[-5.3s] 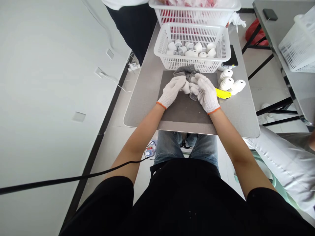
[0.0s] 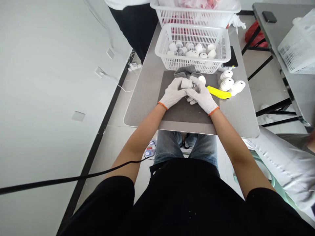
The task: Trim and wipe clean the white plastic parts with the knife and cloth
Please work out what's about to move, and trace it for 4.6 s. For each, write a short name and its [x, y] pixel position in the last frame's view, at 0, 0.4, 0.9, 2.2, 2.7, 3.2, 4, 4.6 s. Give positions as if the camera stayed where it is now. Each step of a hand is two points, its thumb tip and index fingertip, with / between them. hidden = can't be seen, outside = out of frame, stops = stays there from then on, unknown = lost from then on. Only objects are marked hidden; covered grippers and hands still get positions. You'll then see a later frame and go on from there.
white cylindrical plastic part with metal insert: [187, 84] [186, 84] [188, 81] [188, 83] [189, 83] [191, 81] [193, 85] [194, 89]
left hand: [188, 91]/[185, 82] [190, 85]/[183, 88] [193, 87]/[188, 84] [190, 83]/[186, 87] [180, 76]/[185, 84] [183, 78]/[187, 85] [174, 68]/[186, 82] [185, 79]/[187, 88]
right hand: [184, 88]/[188, 79] [185, 88]/[186, 85] [188, 81]/[188, 89] [189, 84]/[186, 84] [186, 85]/[191, 75] [187, 84]/[193, 73] [188, 85]/[191, 79] [189, 85]/[188, 80]

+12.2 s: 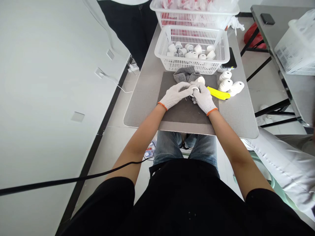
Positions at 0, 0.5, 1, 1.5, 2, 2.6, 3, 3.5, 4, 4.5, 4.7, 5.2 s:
white cylindrical plastic part with metal insert: [194, 90] [194, 91] [194, 90] [195, 90] [195, 90] [195, 91] [195, 91] [194, 91] [194, 90] [194, 90] [192, 89] [188, 86]
left hand: [192, 90]/[192, 89] [192, 90]/[192, 89] [191, 90]/[192, 89] [192, 90]/[192, 89] [192, 90]/[192, 89] [192, 89]/[192, 89] [192, 90]/[192, 90] [192, 90]/[191, 90] [192, 90]/[192, 90] [192, 90]/[191, 88] [189, 88]/[191, 86] [184, 83]/[189, 81]

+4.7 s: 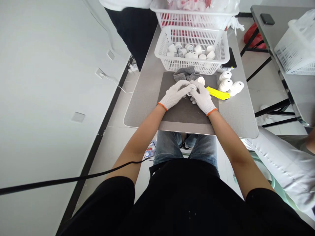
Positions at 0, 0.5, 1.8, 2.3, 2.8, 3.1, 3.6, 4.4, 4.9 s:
white cylindrical plastic part with metal insert: [192, 89] [188, 86] [187, 86] [189, 85] [185, 86] [184, 86] [185, 87] stops
left hand: [189, 88]/[191, 86] [184, 83]/[189, 81] [182, 79]/[186, 79] [192, 92]/[191, 82] [190, 90]/[187, 82] [189, 90]/[186, 82] [188, 90]/[183, 85] [190, 95]/[189, 86] [190, 95]/[189, 86]
right hand: [189, 89]/[190, 83] [186, 91]/[189, 81] [190, 88]/[190, 91] [191, 87]/[190, 90] [189, 90]/[189, 86] [188, 90]/[190, 84] [193, 83]/[195, 78] [202, 83]/[201, 76] [196, 91]/[196, 91]

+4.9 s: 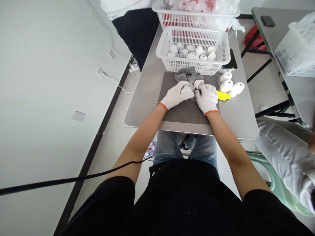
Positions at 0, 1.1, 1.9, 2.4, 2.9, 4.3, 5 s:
white rounded plastic cap: [199, 84] [200, 84] [198, 85] [198, 84] [195, 83] [192, 84] [192, 84]
left hand: [191, 96]/[190, 87] [186, 90]/[187, 77] [188, 92]/[192, 85] [187, 91]/[192, 82] stops
right hand: [197, 92]/[197, 91] [193, 87]/[199, 90] [192, 91]/[197, 84] [194, 85]/[199, 79] [195, 82]/[195, 86] [194, 84]/[193, 91] [194, 85]/[193, 91]

